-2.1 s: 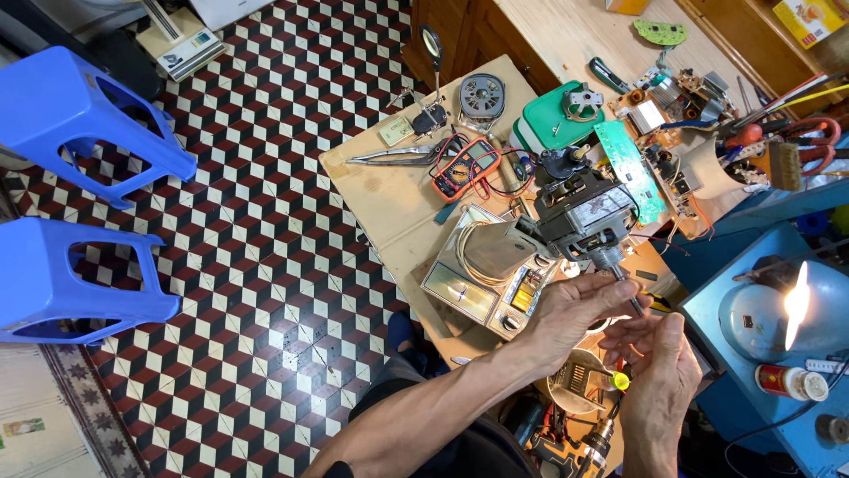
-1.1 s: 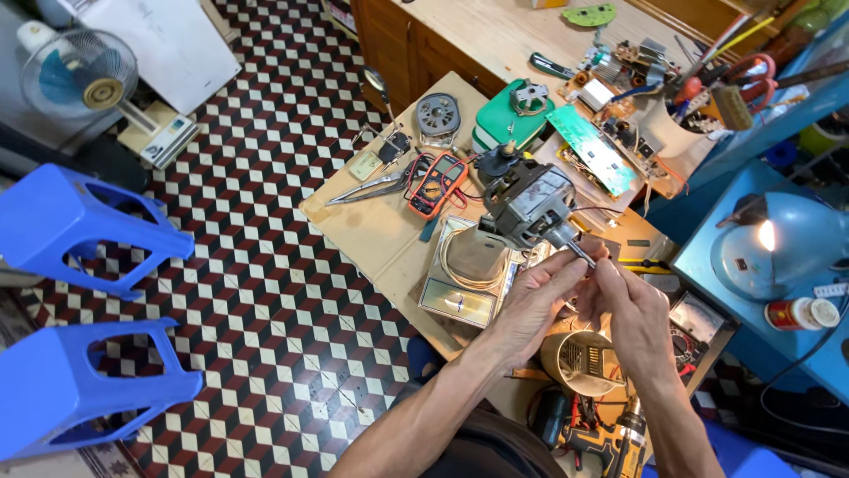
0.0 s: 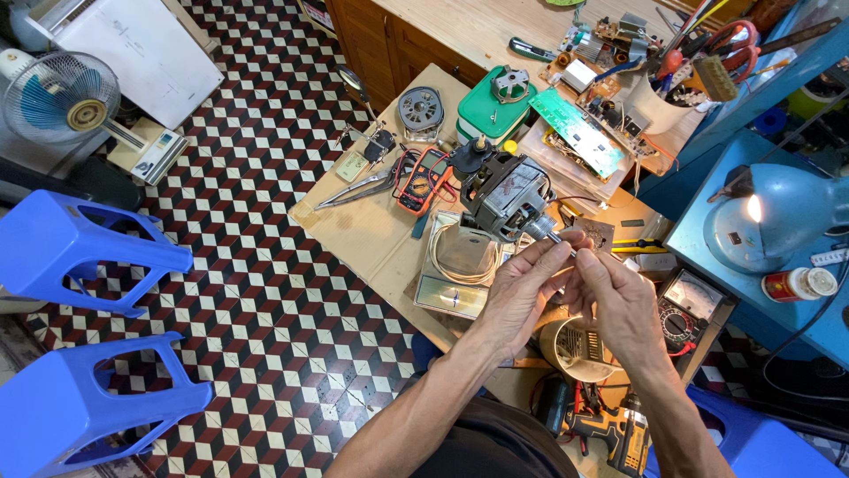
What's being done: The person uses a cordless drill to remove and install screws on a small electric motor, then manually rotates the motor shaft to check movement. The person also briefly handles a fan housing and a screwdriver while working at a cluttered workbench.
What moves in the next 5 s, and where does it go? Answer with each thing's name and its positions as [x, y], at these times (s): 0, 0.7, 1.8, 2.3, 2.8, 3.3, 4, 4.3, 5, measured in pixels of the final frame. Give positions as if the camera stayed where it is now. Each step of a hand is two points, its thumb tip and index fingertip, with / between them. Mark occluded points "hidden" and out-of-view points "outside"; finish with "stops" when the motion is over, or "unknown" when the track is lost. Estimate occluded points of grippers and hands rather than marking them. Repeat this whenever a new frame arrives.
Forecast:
left hand: [557, 251]/[576, 240] [499, 273]/[511, 276] [486, 237]/[462, 152] [484, 251]/[456, 152] [451, 210]/[431, 176] [562, 241]/[580, 227] [574, 240]/[567, 255] [560, 241]/[574, 242] [568, 243]/[573, 253]
right hand: [586, 256]/[572, 282] [576, 268]/[574, 272] [580, 274]/[580, 276] [574, 269]/[586, 267] [598, 246]/[574, 277] [601, 245]/[587, 277] [571, 266]/[586, 255] [577, 265]/[579, 266] [572, 266]/[585, 259]

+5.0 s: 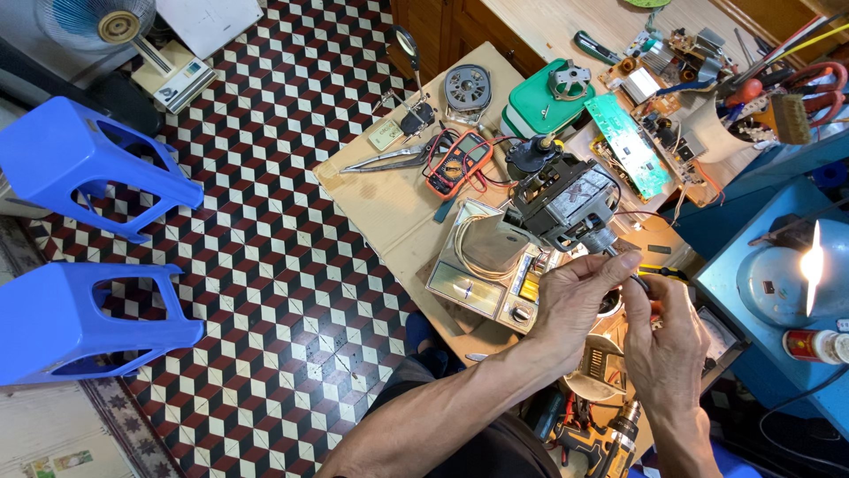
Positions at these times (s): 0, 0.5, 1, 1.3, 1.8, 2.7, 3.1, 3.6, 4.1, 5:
bladeless desk fan with exposed grey motor: [566, 204] [571, 206] [567, 205] [569, 209] [569, 206] [565, 204] [567, 205] [551, 194] [551, 194] [550, 206]
yellow and black cordless drill: [597, 441] [597, 441] [597, 441] [597, 441] [597, 441] [597, 441] [597, 441] [597, 441] [597, 441] outside
left hand: [627, 263]/[626, 273] [627, 264]/[644, 263] [629, 267]/[631, 274] [634, 262]/[626, 282] [620, 268]/[632, 265] [558, 280]/[571, 283] [492, 232]/[501, 229] [469, 227]/[475, 232] [446, 231]/[471, 242] [481, 217]/[523, 165]
right hand: [624, 287]/[638, 282] [643, 277]/[616, 296] [624, 290]/[632, 281] [635, 284]/[616, 293] [646, 273]/[622, 295] [629, 289]/[629, 283] [643, 278]/[619, 293] [674, 291]/[632, 303] [625, 465]/[609, 467] [582, 470]/[583, 476]

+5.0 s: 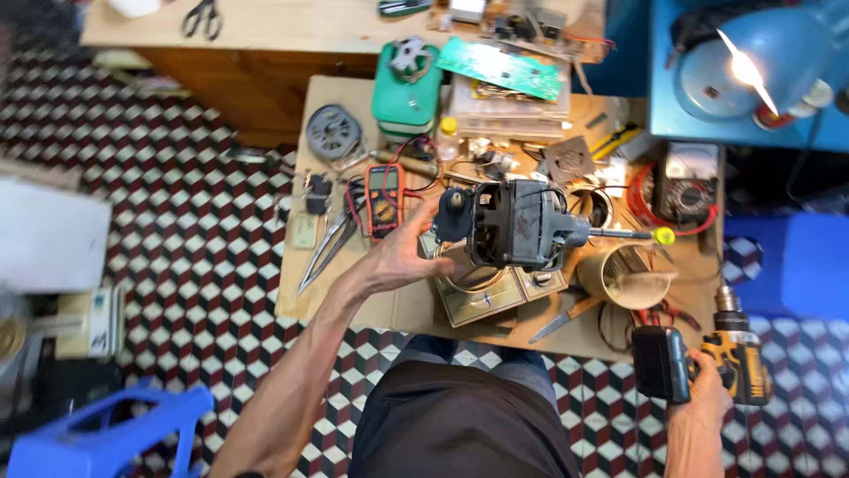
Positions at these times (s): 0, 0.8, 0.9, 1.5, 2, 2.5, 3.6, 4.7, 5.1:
bladeless desk fan with exposed grey motor: [511, 226] [510, 187] [503, 174] [437, 186] [476, 191] [457, 174] [508, 244] [517, 244] [523, 245]
yellow and black cordless drill: [716, 361] outside outside [653, 423] [721, 336] [772, 315] [655, 421] [656, 418] [664, 419]
left hand: [458, 270]/[450, 189] [504, 244]/[509, 219] [499, 235]/[500, 212] [490, 234]/[491, 237] [518, 230]/[514, 225] [493, 186]/[463, 188] [528, 239]/[446, 143] stops
right hand: [694, 352]/[698, 354] outside outside [609, 404]/[631, 373] [670, 343]/[663, 305] [717, 330]/[693, 297] [612, 416]/[611, 380] [611, 412]/[614, 376] [616, 414]/[619, 378]

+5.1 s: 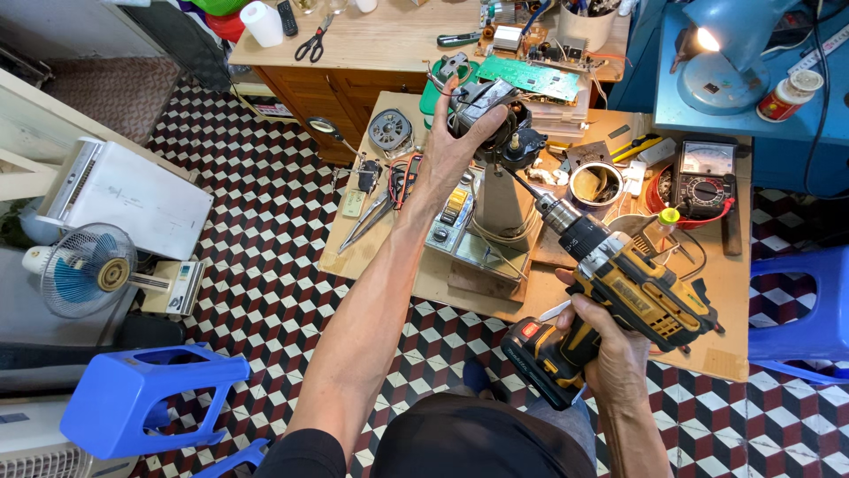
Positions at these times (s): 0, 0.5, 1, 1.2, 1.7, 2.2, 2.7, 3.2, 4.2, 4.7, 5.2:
yellow and black cordless drill: [618, 295] [617, 295] [614, 294] [622, 287] [623, 289] [622, 289] [628, 289] [667, 298] [636, 266] [639, 257] [647, 260]
left hand: [499, 120]/[455, 77] [499, 120]/[456, 80] [496, 122]/[453, 79] [479, 113]/[449, 77] [472, 112]/[450, 81] [477, 117]/[452, 82] [480, 115]/[439, 78] [516, 164]/[434, 97] [516, 175]/[433, 108] [519, 172]/[439, 112] [520, 172]/[440, 115]
right hand: [580, 300]/[587, 273] [578, 299]/[580, 273] [577, 298]/[578, 273] [588, 289]/[587, 265] [591, 285]/[587, 266] [596, 286]/[596, 266] [605, 289]/[598, 264] [638, 299]/[635, 271] [606, 274]/[588, 255] [606, 265]/[590, 246] [604, 259]/[592, 243]

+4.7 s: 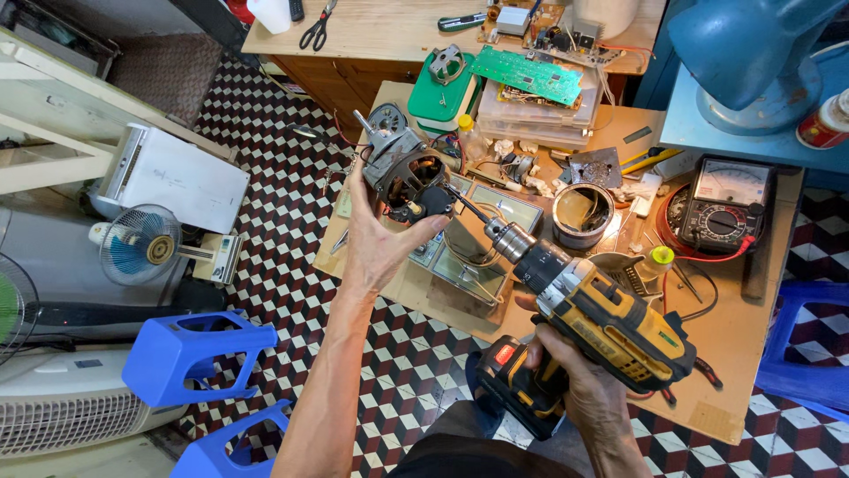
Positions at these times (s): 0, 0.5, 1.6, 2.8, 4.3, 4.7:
bladeless desk fan with exposed grey motor: [407, 174] [407, 175] [402, 167] [399, 179] [423, 176] [431, 187]
yellow and black cordless drill: [586, 325] [595, 329] [601, 342] [583, 337] [575, 288] [485, 346]
left hand: [446, 225]/[367, 149] [446, 226]/[371, 152] [436, 217]/[361, 149] [438, 232]/[363, 159] [337, 125]/[363, 134] [368, 133]/[380, 137]
right hand: [545, 332]/[536, 304] [544, 324]/[540, 299] [549, 340]/[542, 324] [542, 355]/[537, 336] [528, 289]/[537, 266] [457, 333]/[482, 303]

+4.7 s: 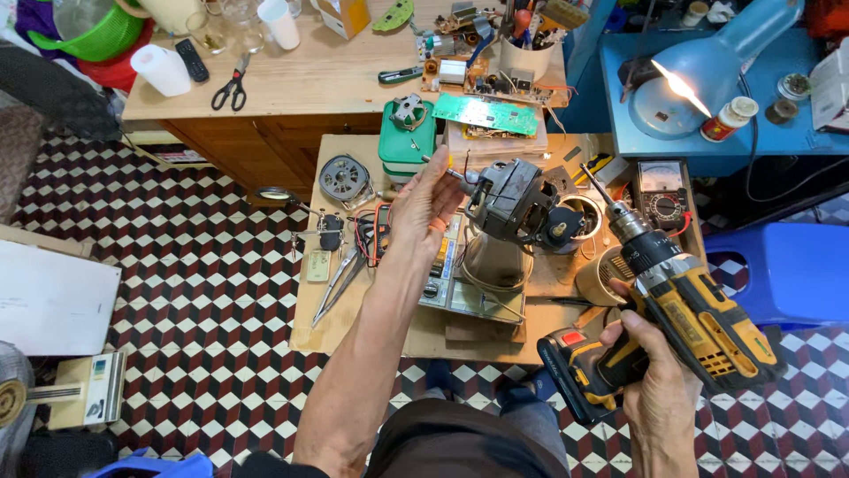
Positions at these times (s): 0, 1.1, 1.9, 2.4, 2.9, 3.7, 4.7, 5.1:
bladeless desk fan with exposed grey motor: [512, 203] [513, 195] [516, 192] [515, 191] [507, 197] [542, 168] [527, 173] [527, 173]
yellow and black cordless drill: [663, 319] [642, 340] [650, 344] [659, 354] [725, 358] [731, 276] [690, 269] [690, 265]
left hand: [443, 161]/[442, 165] [432, 150]/[444, 149] [431, 165]/[441, 151] [446, 143]/[447, 146] [442, 155]/[444, 158] [598, 225]/[501, 144] [563, 216]/[493, 141] [560, 214]/[495, 139]
right hand: [631, 316]/[633, 286] [603, 330]/[617, 302] [611, 338]/[621, 309] [618, 349]/[623, 319] [686, 365]/[677, 323] [706, 296]/[680, 267] [664, 287]/[635, 265] [664, 283]/[633, 263]

